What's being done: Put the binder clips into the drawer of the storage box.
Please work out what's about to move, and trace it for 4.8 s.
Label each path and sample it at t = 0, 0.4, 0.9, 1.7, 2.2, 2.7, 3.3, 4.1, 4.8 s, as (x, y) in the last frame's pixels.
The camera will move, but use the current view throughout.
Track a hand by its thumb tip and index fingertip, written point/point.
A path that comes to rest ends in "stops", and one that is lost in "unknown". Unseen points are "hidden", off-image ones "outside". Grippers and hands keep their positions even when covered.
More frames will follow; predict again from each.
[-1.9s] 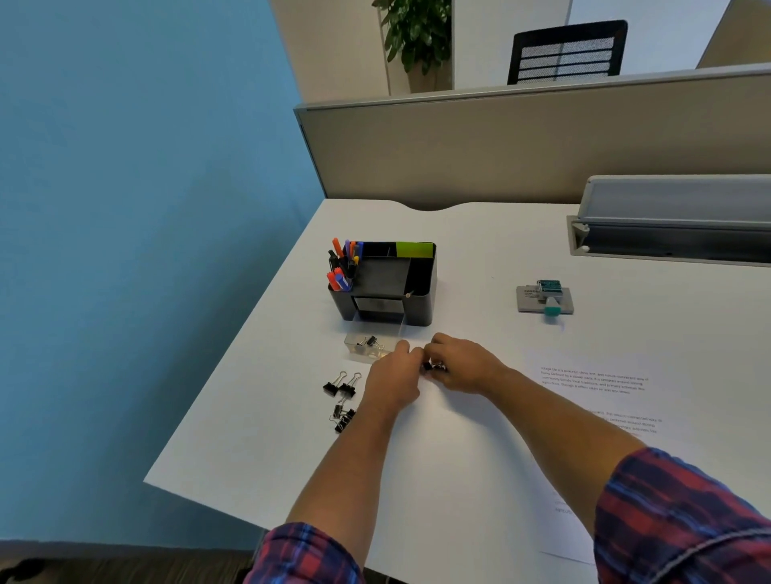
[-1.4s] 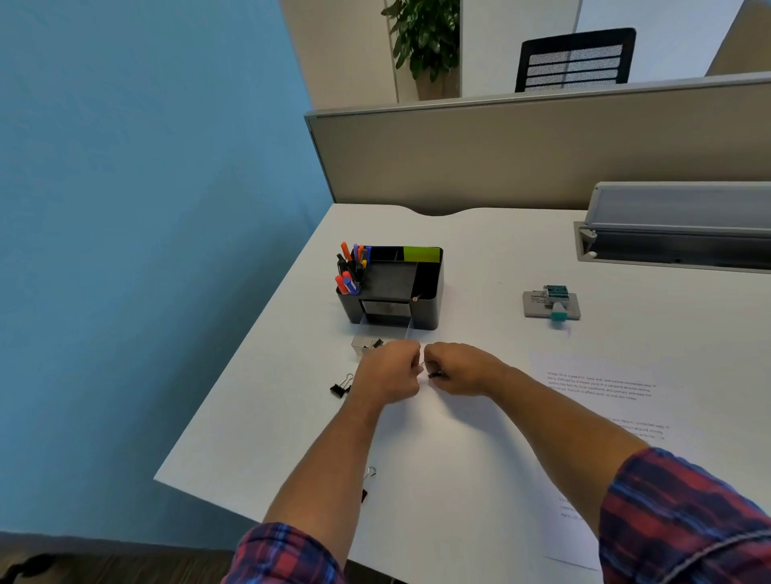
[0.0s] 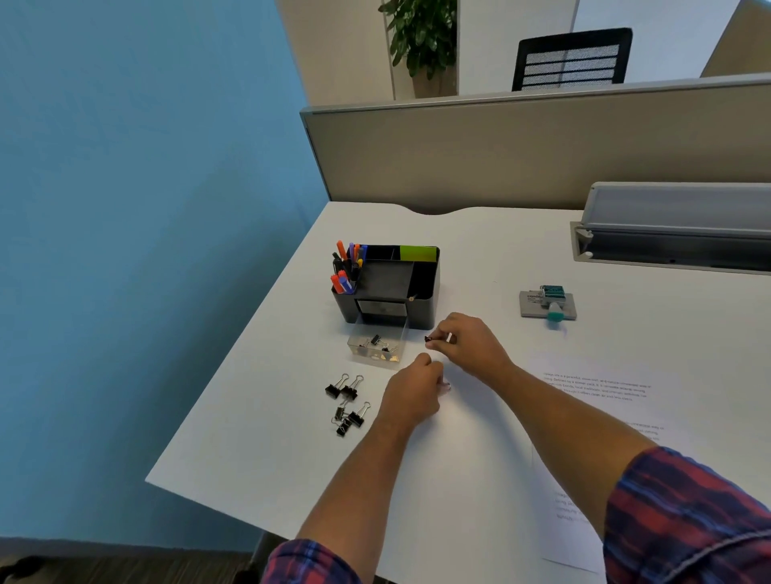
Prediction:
black binder clip: (431, 338) (393, 333) (389, 332) (390, 333) (390, 333) (390, 333) (390, 333) hidden hidden
black binder clip: (333, 390) (333, 390) hidden hidden hidden hidden (342, 358) (375, 332) hidden
black binder clip: (349, 393) (349, 393) (349, 393) (349, 393) (353, 386) (363, 390) (358, 383) (358, 383) (369, 383)
black binder clip: (340, 413) (340, 413) hidden hidden hidden (353, 400) (349, 400) (349, 400) (350, 386)
left hand: (444, 382)/(434, 380) (414, 410)/(413, 400) (364, 329)/(363, 331) (349, 394)/(338, 397) (353, 387)/(339, 385) (342, 390)/(344, 382) (320, 330)/(346, 345) (361, 339)/(367, 323) (352, 398)/(344, 388)
right hand: (428, 343)/(430, 342) (402, 333)/(395, 330) (399, 331)/(392, 327) (357, 400)/(347, 380) (370, 390)/(362, 383) (364, 393)/(361, 380) (363, 404)/(368, 388) (392, 393)/(377, 386) (377, 384)/(373, 384)

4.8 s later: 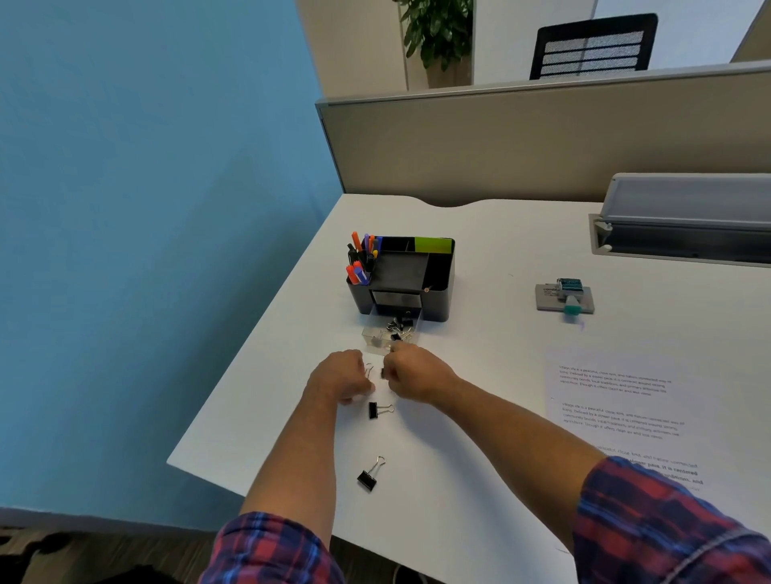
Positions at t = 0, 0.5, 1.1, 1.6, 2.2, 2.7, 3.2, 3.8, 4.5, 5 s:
black binder clip: (384, 373) (421, 370) (421, 370) (417, 363) (413, 365) (398, 322) hidden hidden hidden hidden
black binder clip: (365, 376) (365, 364) (374, 381) (389, 331) (395, 332) hidden hidden hidden hidden hidden
black binder clip: hidden (364, 385) (369, 386) (390, 338) (396, 337) hidden hidden hidden hidden hidden
black binder clip: (373, 411) (373, 411) (373, 411) (373, 411) (373, 411) (373, 411) (373, 411) (376, 407) (380, 402) (388, 329)
black binder clip: (367, 479) (367, 479) (367, 479) (367, 479) (367, 479) (367, 479) (367, 479) (367, 479) (357, 469) (372, 374)
left hand: (366, 388)/(359, 378) (357, 371)/(362, 373) (367, 393)/(364, 384) (392, 336)/(385, 335) (389, 327)/(387, 324) (377, 333)/(379, 333) (392, 454)/(356, 445) (373, 460)/(366, 438) (362, 446)/(363, 446) (375, 358)/(371, 358)
right hand: (391, 374)/(388, 374) (409, 312)/(401, 309) (394, 339)/(396, 337) (416, 364)/(422, 359) (406, 372)/(404, 361) (405, 324)/(399, 324) (386, 367)/(383, 360) (377, 417)/(364, 391) (379, 406)/(374, 392) (397, 325)/(394, 325)

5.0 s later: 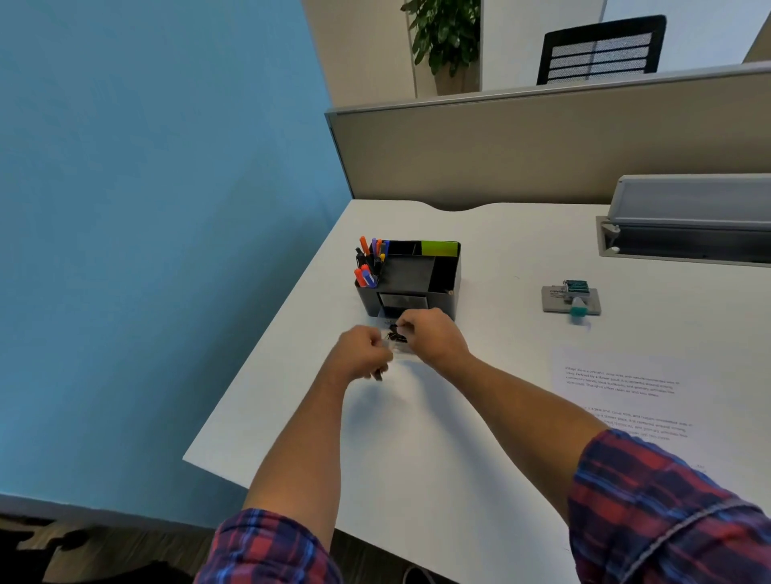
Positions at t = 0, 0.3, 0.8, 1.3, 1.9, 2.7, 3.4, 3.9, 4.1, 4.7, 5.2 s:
clear plastic drawer: (396, 336) (396, 336) (396, 336) (396, 336) (402, 331) (403, 319) (405, 300) (409, 297) stops
black binder clip: (378, 373) (383, 331) (389, 328) (394, 332) hidden hidden hidden hidden hidden hidden hidden
left hand: (382, 359)/(378, 359) (377, 313)/(377, 319) (377, 314)/(380, 313) (380, 326)/(385, 324) (384, 307)/(380, 283) (390, 315)/(393, 279) (390, 311)/(392, 279) (408, 308)/(395, 286) (412, 312)/(395, 291) (414, 312)/(395, 292) (407, 315)/(395, 293)
right hand: (404, 326)/(401, 326) (412, 329)/(405, 328) (416, 330)/(406, 322) (422, 333)/(408, 324) (423, 332)/(409, 325) (417, 336)/(422, 336) (424, 308)/(425, 315) (426, 305)/(427, 314) (424, 306)/(428, 313) (429, 306)/(433, 311) (425, 321)/(425, 320)

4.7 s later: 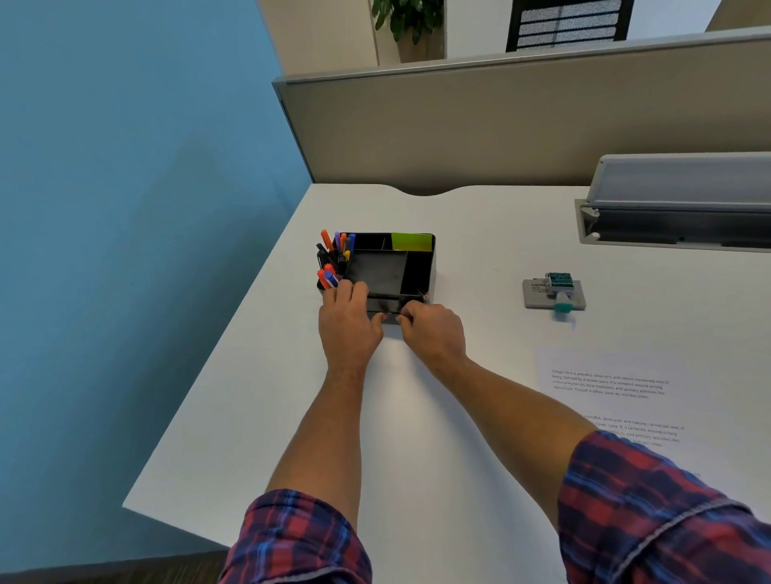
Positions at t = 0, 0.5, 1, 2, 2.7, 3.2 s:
left hand: (386, 316)/(364, 295) (378, 320)/(364, 297) (370, 320)/(363, 296) (365, 319)/(362, 291) stops
right hand: (403, 310)/(407, 315) (399, 327)/(399, 325) (396, 327)/(394, 324) (385, 331)/(385, 316) (369, 350)/(361, 317) (357, 333)/(360, 307)

